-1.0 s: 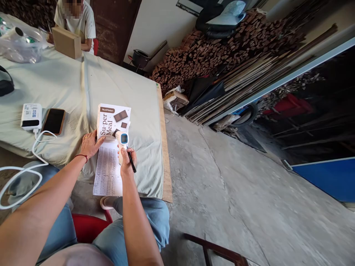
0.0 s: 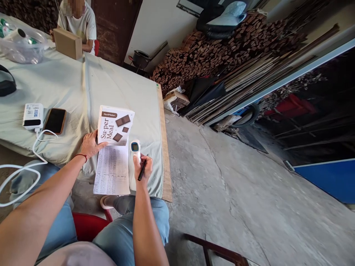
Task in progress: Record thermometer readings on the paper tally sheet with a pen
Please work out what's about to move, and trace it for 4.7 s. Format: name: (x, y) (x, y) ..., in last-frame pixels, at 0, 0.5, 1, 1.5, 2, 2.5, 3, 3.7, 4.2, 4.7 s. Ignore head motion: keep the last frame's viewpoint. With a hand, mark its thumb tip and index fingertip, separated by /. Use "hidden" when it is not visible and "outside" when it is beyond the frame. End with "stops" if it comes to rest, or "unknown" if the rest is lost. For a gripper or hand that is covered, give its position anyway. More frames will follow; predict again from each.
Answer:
white and blue infrared thermometer: (136, 151) (143, 156) stops
black pen: (142, 170) (143, 177) (133, 165) (132, 165) (132, 165) (132, 166) (134, 166) hidden hidden (176, 198)
white Super Meal box: (115, 126) (119, 132) (119, 131) (119, 131) (119, 131) (119, 131) (119, 131) (119, 132) (115, 125) (115, 125)
left hand: (106, 142)/(101, 132) (108, 151)/(101, 131) (109, 154)/(101, 129) (109, 155)/(101, 129) (109, 154)/(101, 130) (109, 154)/(101, 130) (108, 155)/(100, 130) (105, 147)/(101, 130) (101, 137)/(98, 130) (102, 137)/(98, 130)
right hand: (135, 157)/(140, 160) (139, 160)/(137, 157) (121, 160)/(120, 159) (121, 160)/(120, 160) (121, 160)/(120, 160) (122, 160)/(121, 160) (124, 160)/(122, 160) unknown

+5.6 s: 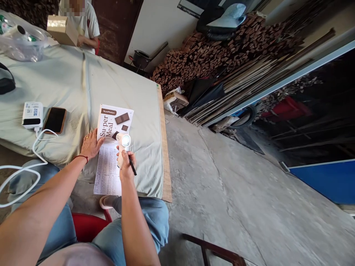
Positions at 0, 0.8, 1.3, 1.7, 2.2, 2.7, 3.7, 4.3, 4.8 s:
white and blue infrared thermometer: (123, 145) (121, 145) (144, 158) (145, 161) stops
black pen: (132, 165) (132, 167) (143, 171) (143, 170) (136, 168) stops
white Super Meal box: (115, 123) (116, 123) (118, 130) (122, 132) stops
left hand: (104, 137)/(98, 129) (104, 138)/(98, 129) (106, 145)/(101, 131) (109, 154)/(102, 129) (111, 154)/(104, 128) (111, 155)/(105, 128) (111, 154)/(104, 128) (111, 154)/(104, 129) (110, 151)/(103, 130)
right hand: (124, 150)/(127, 156) (121, 152)/(124, 157) (142, 161)/(147, 164) (133, 160)/(128, 158) (125, 161)/(123, 163) stops

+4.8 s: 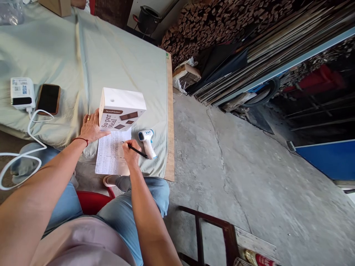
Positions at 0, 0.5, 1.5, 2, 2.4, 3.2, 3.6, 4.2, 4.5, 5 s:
white and blue infrared thermometer: (147, 142) (147, 138) (136, 121) (127, 106) (150, 129) (151, 141) stops
black pen: (136, 151) (147, 151) (144, 138) (142, 127) (149, 146) (141, 143) (137, 144) stops
white Super Meal box: (121, 110) (116, 104) (112, 100) (112, 99) (115, 101) (122, 109) stops
left hand: (110, 133)/(101, 110) (101, 116)/(98, 112) (96, 110)/(97, 110) (98, 112)/(97, 110) (106, 122)/(100, 110) (109, 134)/(100, 111) stops
right hand: (127, 142)/(126, 144) (145, 143)/(149, 141) unknown

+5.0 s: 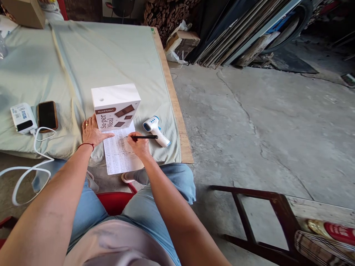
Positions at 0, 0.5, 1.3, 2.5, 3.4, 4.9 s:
white and blue infrared thermometer: (155, 130) (155, 130) (155, 130) (153, 128) (122, 104) (154, 132)
black pen: (143, 137) (145, 137) (143, 137) (159, 142) (138, 126) (149, 142)
white Super Meal box: (115, 107) (115, 107) (115, 107) (109, 102) (107, 103) (117, 108)
left hand: (112, 135)/(97, 114) (112, 134)/(96, 113) (113, 134)/(98, 114) (100, 119)/(96, 112) (97, 119)/(93, 113) (112, 136)/(98, 114)
right hand: (129, 137)/(128, 138) (130, 137)/(129, 138) (129, 138)/(129, 138) (152, 133)/(158, 132) (122, 110)/(130, 114) (134, 138)/(132, 136)

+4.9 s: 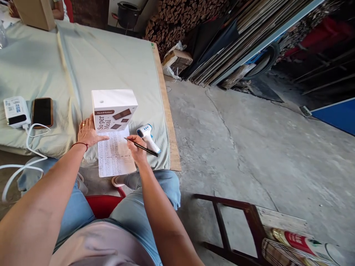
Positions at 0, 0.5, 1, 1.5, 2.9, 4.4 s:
white and blue infrared thermometer: (148, 138) (148, 138) (148, 138) (148, 138) (148, 138) (118, 106)
black pen: (143, 147) (136, 146) (136, 146) (136, 147) (138, 147) (137, 127)
white Super Meal box: (114, 111) (114, 111) (114, 111) (114, 111) (114, 111) (105, 106)
left hand: (108, 138)/(95, 115) (108, 138)/(95, 115) (109, 138)/(95, 115) (109, 138)/(96, 115) (108, 138)/(96, 115) (93, 120)/(90, 115)
right hand: (129, 142)/(126, 140) (123, 143)/(122, 145) (123, 144)/(122, 144) (123, 144)/(122, 145) (126, 143)/(125, 144) (117, 111)/(124, 115)

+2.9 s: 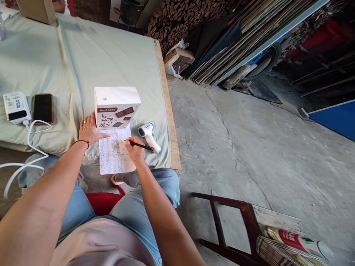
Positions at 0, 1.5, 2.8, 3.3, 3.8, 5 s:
white and blue infrared thermometer: (149, 137) (120, 103) (147, 132) (150, 137) stops
black pen: (140, 145) (139, 124) (152, 146) (145, 148) (138, 148) (137, 148)
white Super Meal box: (116, 109) (107, 103) (110, 105) (116, 108) stops
left hand: (109, 136)/(97, 113) (94, 117)/(91, 112) (101, 122)/(93, 113) (109, 136)/(95, 113) stops
right hand: (127, 141)/(126, 142) (120, 108)/(126, 113) (145, 137)/(150, 137) (131, 141)/(129, 140) (125, 143)/(124, 144) (125, 144)/(124, 145)

